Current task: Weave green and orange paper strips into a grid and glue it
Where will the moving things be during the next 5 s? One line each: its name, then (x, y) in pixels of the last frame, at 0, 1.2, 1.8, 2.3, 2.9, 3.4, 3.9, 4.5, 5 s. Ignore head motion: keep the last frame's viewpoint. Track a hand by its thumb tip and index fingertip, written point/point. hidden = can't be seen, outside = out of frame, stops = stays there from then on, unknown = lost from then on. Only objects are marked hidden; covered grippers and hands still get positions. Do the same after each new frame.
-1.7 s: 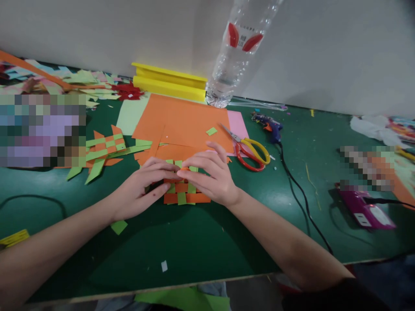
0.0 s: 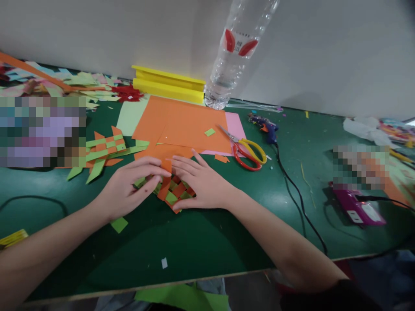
green and orange woven paper grid: (172, 188) (173, 203) (173, 188) (176, 188) (176, 189) (177, 189) stops
left hand: (158, 176)/(168, 178) (162, 199)/(176, 207) (159, 185)/(171, 185) (160, 180)/(169, 182) (158, 176)/(166, 178) (157, 176)/(165, 179) (166, 186)/(169, 190) (159, 178)/(164, 171) (155, 175)/(157, 171)
right hand: (171, 214)/(166, 172) (166, 231)/(159, 211) (165, 211)/(166, 188) (176, 187)/(170, 173) (178, 184)/(172, 175) (180, 185)/(175, 184) (185, 181)/(176, 175) (191, 173)/(187, 174) (185, 173)/(182, 169)

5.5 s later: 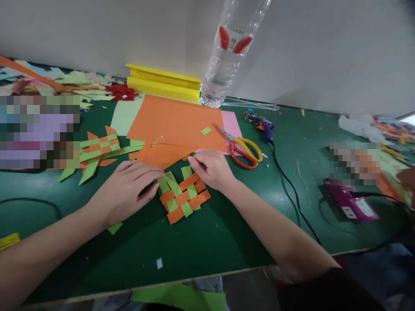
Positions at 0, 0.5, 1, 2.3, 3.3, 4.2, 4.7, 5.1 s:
green and orange woven paper grid: (182, 194) (181, 195) (180, 196) (176, 198) (172, 198) stops
left hand: (157, 184)/(164, 179) (154, 184)/(154, 185) (152, 181)/(153, 181) (149, 177)/(151, 176) (149, 178)/(155, 181) (148, 177)/(155, 177) (148, 179)/(156, 176) (151, 179)/(155, 179)
right hand: (190, 159)/(199, 172) (186, 168)/(194, 177) (186, 177)/(184, 179) (179, 181)/(184, 181) (166, 214)/(183, 207) stops

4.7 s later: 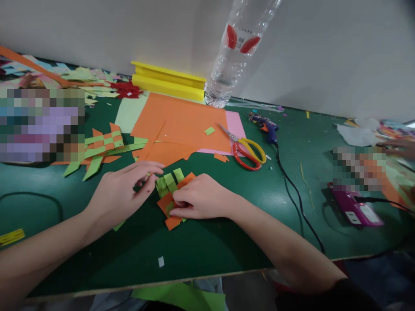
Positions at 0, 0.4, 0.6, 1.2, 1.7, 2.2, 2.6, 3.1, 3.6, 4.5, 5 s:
green and orange woven paper grid: (174, 197) (174, 197) (174, 197) (174, 197) (174, 197) (175, 195) (176, 196) (174, 197) (175, 196) (178, 199) (173, 177)
left hand: (152, 177)/(159, 175) (155, 177)/(159, 177) (158, 179)/(161, 176) (158, 177)/(157, 182) (159, 182)/(147, 192) (161, 193)/(151, 202) (155, 190)/(152, 199) (149, 182)/(149, 191) (160, 193)/(150, 202) (169, 193)/(162, 201) (159, 180)/(157, 185)
right hand: (171, 213)/(187, 208) (171, 212)/(187, 207) (169, 216)/(187, 208) (170, 225)/(188, 207) (170, 225)/(188, 208) (170, 225)/(188, 208) (170, 225)/(188, 208) (170, 225)/(187, 208) (170, 225)/(187, 208) (178, 191)/(199, 196) (179, 182)/(183, 156)

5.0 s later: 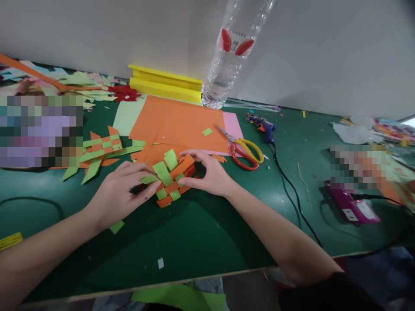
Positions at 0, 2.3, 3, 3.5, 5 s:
green and orange woven paper grid: (171, 179) (161, 194) (163, 187) (160, 181) (154, 171)
left hand: (157, 181)/(155, 186) (164, 179)/(153, 191) (159, 172)/(155, 182) (156, 165)/(158, 168) (146, 155)/(145, 160)
right hand: (177, 183)/(180, 157) (173, 184)/(179, 188) (177, 175)/(190, 181) (177, 176)/(195, 178) (178, 174)/(183, 176)

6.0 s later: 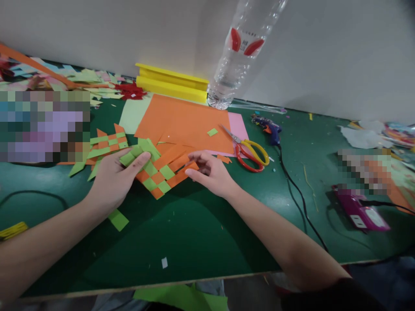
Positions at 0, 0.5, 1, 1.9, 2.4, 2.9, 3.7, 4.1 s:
green and orange woven paper grid: (160, 169) (163, 169) (174, 164) (172, 163) (172, 164) (172, 163) (177, 195) (178, 198)
right hand: (184, 172)/(187, 159) (182, 177)/(185, 178) (192, 163)/(196, 168) (191, 165)/(190, 164) (189, 167)/(190, 165) (188, 168)/(189, 165) (184, 180)/(182, 173) (182, 181)/(184, 182)

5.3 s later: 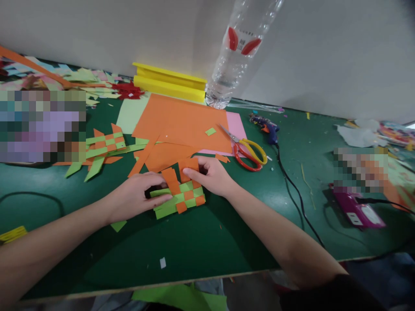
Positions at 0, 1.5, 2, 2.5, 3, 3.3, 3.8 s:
green and orange woven paper grid: (181, 190) (175, 168) (176, 164) (171, 162) (166, 173) (167, 169) (170, 170)
left hand: (171, 195)/(167, 193) (160, 168)/(150, 162) (160, 170)/(151, 162) (152, 163)/(145, 156) (143, 170)/(145, 166) (148, 170)/(147, 162) (155, 169)/(153, 173)
right hand: (182, 170)/(189, 175) (193, 154)/(208, 165) (196, 150)/(215, 161) (191, 158)/(197, 158) (180, 179)/(180, 162) (183, 171)/(182, 171) (192, 168)/(189, 165)

